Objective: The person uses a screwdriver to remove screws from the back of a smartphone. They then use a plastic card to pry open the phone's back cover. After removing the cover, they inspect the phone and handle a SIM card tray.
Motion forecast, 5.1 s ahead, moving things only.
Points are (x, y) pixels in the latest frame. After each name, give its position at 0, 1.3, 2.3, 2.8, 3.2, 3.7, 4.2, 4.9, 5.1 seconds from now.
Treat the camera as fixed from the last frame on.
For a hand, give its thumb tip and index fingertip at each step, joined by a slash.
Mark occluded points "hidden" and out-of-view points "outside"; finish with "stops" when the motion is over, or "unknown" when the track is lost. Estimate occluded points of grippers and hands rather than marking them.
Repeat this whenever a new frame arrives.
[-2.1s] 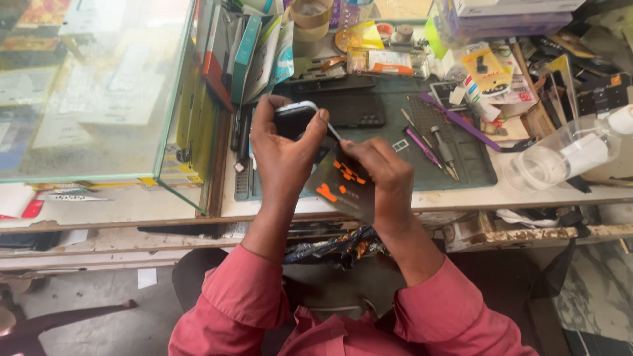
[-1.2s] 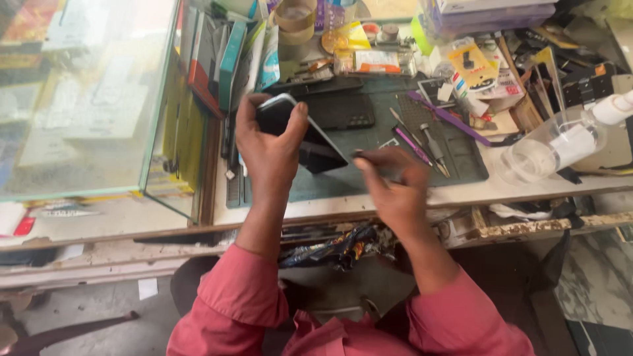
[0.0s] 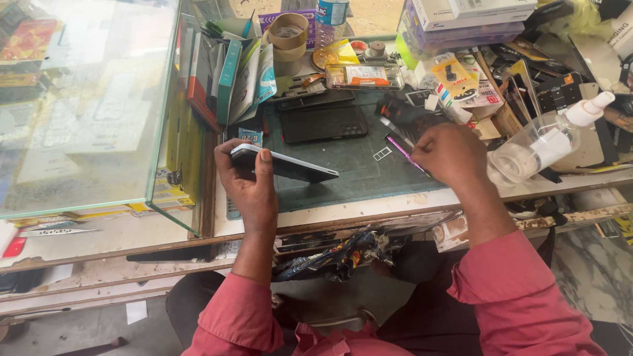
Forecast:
dark plastic sheets with orange marks: (413, 118) (424, 127) stops
thin metal pry tool: (402, 135) hidden hidden hidden hidden (402, 275) (374, 295) (400, 277) (408, 271)
right hand: (416, 155)/(422, 150) (457, 311)/(445, 293) unknown

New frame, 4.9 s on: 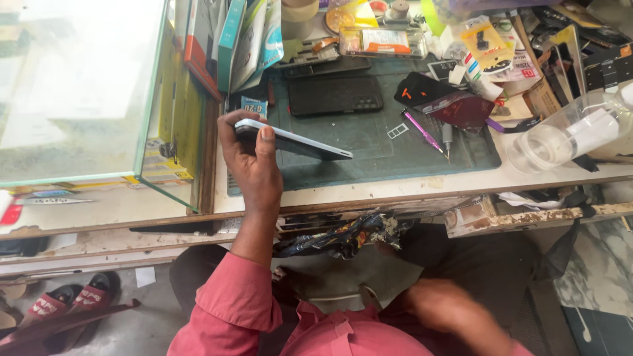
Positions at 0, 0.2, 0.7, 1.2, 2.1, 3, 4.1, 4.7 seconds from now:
thin metal pry tool: (408, 264) (416, 259) (427, 177) (395, 182) (394, 143) (401, 207) (411, 133) (413, 206)
left hand: (267, 125)/(254, 119) (268, 123)/(255, 116) (272, 112)/(262, 107) (280, 116)/(269, 107) (281, 120)/(268, 113) (288, 125)/(269, 111) (289, 125)/(269, 111) (285, 120)/(268, 113)
right hand: (416, 311)/(411, 308) (435, 271)/(433, 269) (379, 151)/(368, 149) (333, 154)/(333, 142) (333, 144)/(337, 140) (353, 166)/(358, 160) (355, 157)/(357, 152) (366, 171)/(371, 166)

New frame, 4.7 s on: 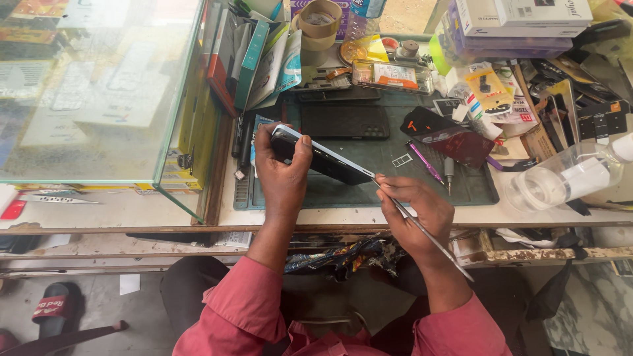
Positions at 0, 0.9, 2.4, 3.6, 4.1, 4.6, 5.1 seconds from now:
light blue smartphone: (322, 156) (324, 155) (324, 155) (324, 155) (330, 160) (337, 164) (338, 207)
thin metal pry tool: (423, 229) (422, 230) (428, 226) (433, 217) (405, 202) (386, 186) (388, 204)
left hand: (306, 138)/(289, 129) (309, 137)/(293, 130) (308, 136)/(292, 128) (306, 136)/(292, 125) (337, 170)/(295, 91) (345, 197)/(313, 91) (309, 136)/(358, 153)
right hand: (379, 193)/(386, 188) (377, 191)/(385, 186) (382, 189)/(389, 186) (381, 185)/(388, 182) (354, 200)/(347, 152) (348, 218)/(343, 149) (353, 219)/(346, 162)

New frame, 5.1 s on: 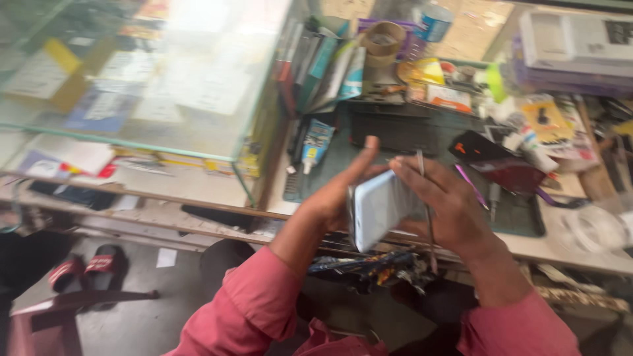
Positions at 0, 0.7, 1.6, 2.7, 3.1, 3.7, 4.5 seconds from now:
light blue smartphone: (378, 208) (385, 190) (401, 174) (378, 152) (378, 155) (379, 153) (368, 147)
thin metal pry tool: (427, 211) (435, 219) (469, 249) (451, 186) (428, 163) (423, 164) (384, 182)
left hand: (361, 138)/(402, 162) (400, 167)/(381, 140) (408, 188)/(383, 117) (400, 161)/(343, 110) (397, 164)/(343, 108) (393, 165)/(345, 107) (388, 148)/(342, 112)
right hand: (391, 222)/(393, 165) (403, 207)/(408, 163) (420, 214)/(416, 181) (401, 145)/(399, 128) (385, 138)/(385, 122) (378, 140)/(378, 131) (364, 144)/(362, 137)

